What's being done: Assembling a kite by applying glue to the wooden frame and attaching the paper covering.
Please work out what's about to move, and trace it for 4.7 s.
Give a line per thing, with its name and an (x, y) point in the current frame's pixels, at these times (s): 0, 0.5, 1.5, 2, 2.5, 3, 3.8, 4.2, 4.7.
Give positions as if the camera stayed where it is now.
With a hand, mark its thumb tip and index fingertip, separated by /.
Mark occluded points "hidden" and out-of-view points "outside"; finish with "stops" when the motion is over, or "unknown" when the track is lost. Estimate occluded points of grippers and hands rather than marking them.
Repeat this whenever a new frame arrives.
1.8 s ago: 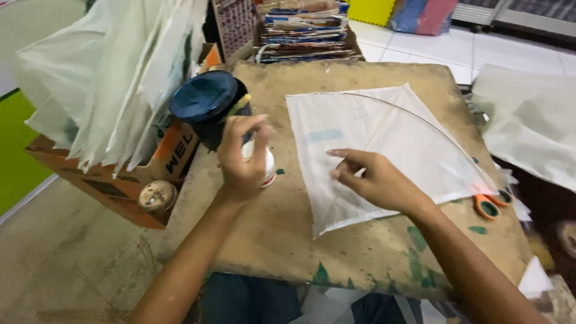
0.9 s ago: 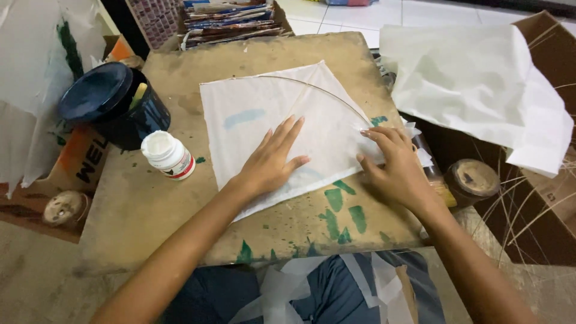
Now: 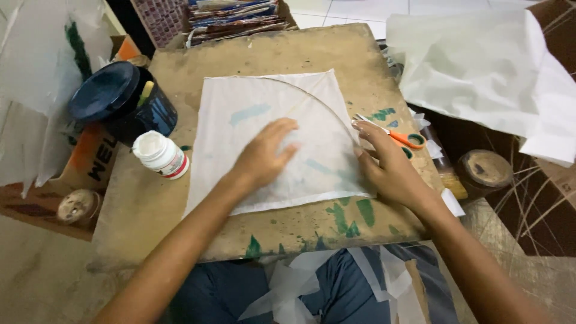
white paper kite with wooden frame: (275, 144) (271, 145) (275, 149) (272, 174) (272, 175) (272, 175) (272, 175) (271, 177) (272, 184)
left hand: (297, 149)/(297, 129) (321, 163)/(320, 138) (331, 125)/(330, 107) (331, 146)/(323, 127) (321, 127)/(319, 105) (325, 133)/(318, 114) (324, 132)/(316, 112) (323, 133)/(316, 114) (310, 119)/(309, 103)
right hand: (360, 155)/(355, 128) (376, 161)/(366, 138) (360, 113)/(348, 104) (363, 108)/(351, 100) (361, 110)/(351, 103) (362, 109)/(352, 99) (360, 111)/(352, 100) (359, 113)/(350, 103) (348, 117)/(339, 111)

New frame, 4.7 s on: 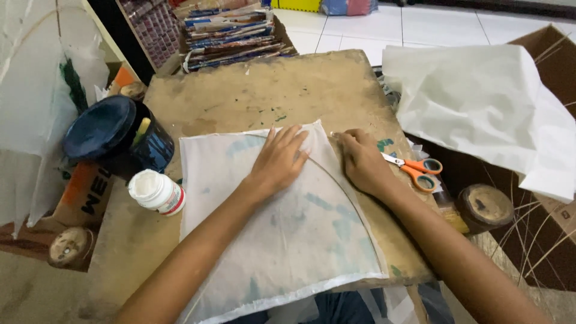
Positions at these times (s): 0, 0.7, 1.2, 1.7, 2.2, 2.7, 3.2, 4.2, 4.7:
left hand: (308, 151)/(307, 133) (311, 136)/(312, 125) (310, 136)/(313, 126) (305, 139)/(313, 127) (307, 141)/(313, 127) (306, 142)/(314, 130) (308, 144)/(314, 131) (314, 157)/(313, 141) (316, 157)/(313, 141)
right hand: (346, 148)/(337, 141) (336, 137)/(321, 123) (343, 149)/(328, 139) (336, 143)/(322, 130) (347, 169)/(338, 161) (337, 155)/(329, 142) (348, 173)/(337, 160) (344, 168)/(332, 148) (346, 156)/(340, 146)

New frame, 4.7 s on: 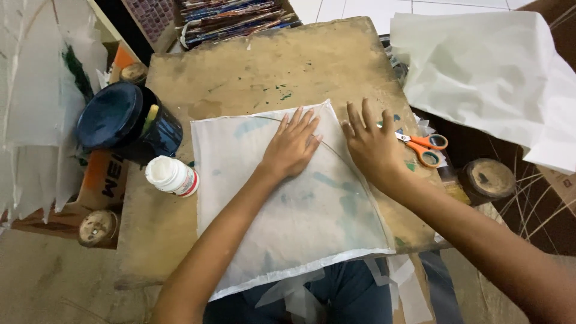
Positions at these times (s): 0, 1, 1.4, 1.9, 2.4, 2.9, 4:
small white glue jar: (172, 176) (172, 176) (172, 176) (172, 176) (172, 176) (172, 176) (190, 175)
white paper kite with wooden frame: (284, 191) (283, 191) (283, 190) (282, 191) (278, 200) (272, 188) (272, 188)
left hand: (322, 136)/(319, 119) (322, 136)/(318, 118) (320, 137)/(322, 123) (325, 132)/(323, 114) (247, 131)/(245, 110) (122, 172)/(132, 157) (158, 167)/(177, 149)
right hand: (352, 134)/(346, 124) (357, 146)/(355, 133) (358, 156)/(347, 144) (367, 175)/(349, 150) (297, 153)/(283, 128) (181, 192)/(163, 175) (200, 207)/(192, 176)

